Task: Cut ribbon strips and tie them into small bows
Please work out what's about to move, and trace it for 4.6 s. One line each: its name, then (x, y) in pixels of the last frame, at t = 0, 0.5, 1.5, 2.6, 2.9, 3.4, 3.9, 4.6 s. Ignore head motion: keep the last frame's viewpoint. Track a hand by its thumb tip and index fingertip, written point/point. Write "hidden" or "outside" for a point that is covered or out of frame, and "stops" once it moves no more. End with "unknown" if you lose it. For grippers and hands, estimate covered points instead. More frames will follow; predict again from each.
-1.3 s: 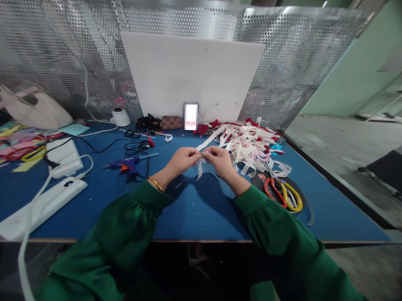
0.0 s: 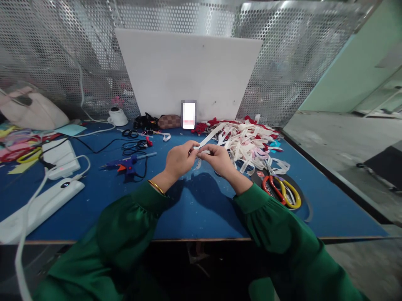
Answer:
small white ribbon bow: (198, 156) (198, 160) (200, 151) (203, 157) (199, 151) (197, 151) (194, 148) (197, 152)
left hand: (195, 151)/(199, 146) (196, 149)/(198, 142) (200, 144)/(197, 149) (203, 146)/(196, 155) (197, 140)/(195, 154) (199, 147)/(196, 149) (196, 144)/(193, 147) (199, 147)/(199, 148)
right hand: (198, 154)/(199, 155) (198, 155)/(201, 158) (205, 143)/(202, 148) (200, 151)/(206, 153) (203, 145)/(204, 149) (198, 147)/(201, 156) stops

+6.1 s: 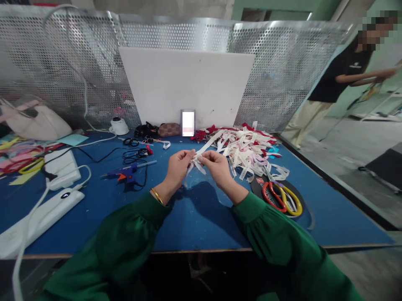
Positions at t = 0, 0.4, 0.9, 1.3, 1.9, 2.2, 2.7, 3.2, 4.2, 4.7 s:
small white ribbon bow: (196, 161) (200, 159) (204, 157) (201, 156) (201, 159) (199, 159) (199, 160) (200, 161) (201, 157) (203, 158)
left hand: (198, 152)/(197, 156) (203, 157)/(199, 160) (205, 159)/(201, 157) (200, 155)/(200, 157) (200, 158)/(201, 160) (197, 158)/(200, 155) (198, 157)/(197, 159) (200, 160)/(197, 162) (202, 156)/(198, 159) (205, 158)/(202, 163)
right hand: (199, 158)/(201, 160) (201, 155)/(201, 158) (207, 150)/(208, 155) (207, 151)/(206, 155) (205, 156)/(203, 158) (204, 157)/(202, 160) (201, 157)/(201, 158) (205, 158)/(204, 160) (202, 154)/(204, 159) (204, 155)/(206, 159)

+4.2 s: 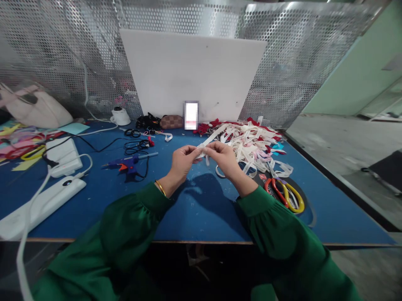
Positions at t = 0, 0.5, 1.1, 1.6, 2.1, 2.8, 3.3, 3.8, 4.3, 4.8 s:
small white ribbon bow: (203, 150) (206, 151) (204, 151) (200, 151) (203, 160) (204, 154) (209, 158) (206, 151) (203, 153) (202, 161)
left hand: (205, 149)/(201, 152) (208, 151)/(204, 156) (203, 147)/(199, 150) (205, 148)/(201, 152) (212, 162)/(207, 162) (207, 152)/(204, 155) (212, 157)/(208, 161) (208, 153)/(204, 156) (207, 151)/(203, 155) (211, 158)/(206, 162)
right hand: (205, 147)/(206, 152) (207, 148)/(209, 152) (208, 143)/(206, 151) (205, 149)/(207, 151) (207, 150)/(208, 155) (207, 148)/(208, 153) (207, 148)/(209, 152) (212, 140)/(210, 147) (206, 149)/(208, 153) (207, 151)/(209, 155)

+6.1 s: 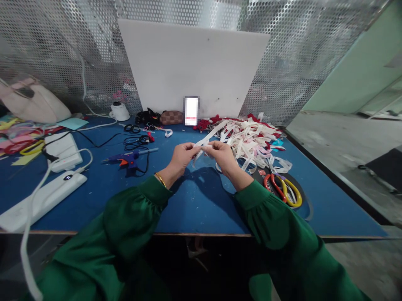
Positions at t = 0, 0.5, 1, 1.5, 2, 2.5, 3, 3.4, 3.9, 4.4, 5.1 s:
right hand: (204, 146)/(206, 149) (205, 147)/(209, 150) (198, 149)/(202, 156) (201, 151)/(203, 154) (199, 156)/(198, 159) (198, 156)/(199, 161) (199, 150)/(201, 160) (199, 155)/(199, 159) (205, 144)/(206, 150) (200, 149)/(204, 156) (206, 147)/(205, 151)

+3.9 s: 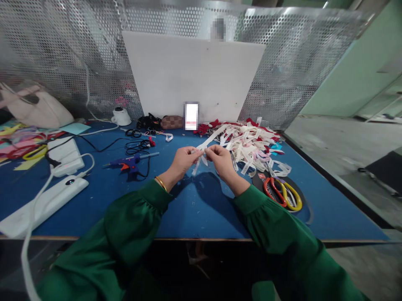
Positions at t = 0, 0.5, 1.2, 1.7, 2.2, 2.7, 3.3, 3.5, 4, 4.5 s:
left hand: (206, 151)/(201, 156) (201, 150)/(198, 152) (208, 156)/(204, 160) (208, 159)/(204, 161) (207, 153)/(202, 158) (203, 148)/(199, 155) (210, 154)/(203, 160) (211, 155)/(202, 161) (204, 148)/(201, 153) (202, 150)/(201, 155)
right hand: (205, 148)/(207, 154) (201, 154)/(205, 160) (206, 151)/(206, 155) (206, 152)/(205, 157) (205, 149)/(206, 154) (206, 149)/(209, 155) (205, 150)/(207, 153) (205, 151)/(207, 154) (206, 148)/(206, 153) (200, 156)/(204, 158)

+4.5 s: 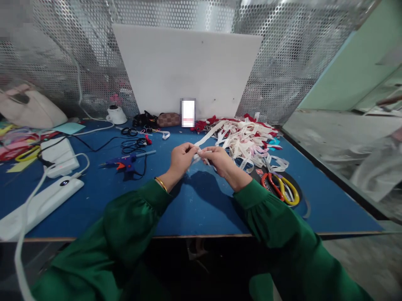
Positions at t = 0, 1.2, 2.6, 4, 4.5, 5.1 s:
left hand: (199, 147)/(198, 152) (207, 154)/(200, 160) (201, 150)/(196, 153) (205, 152)/(201, 156) (205, 149)/(199, 157) (200, 145)/(197, 150)
right hand: (197, 153)/(201, 156) (204, 149)/(204, 154) (197, 154)/(200, 160) (201, 148)/(204, 152) stops

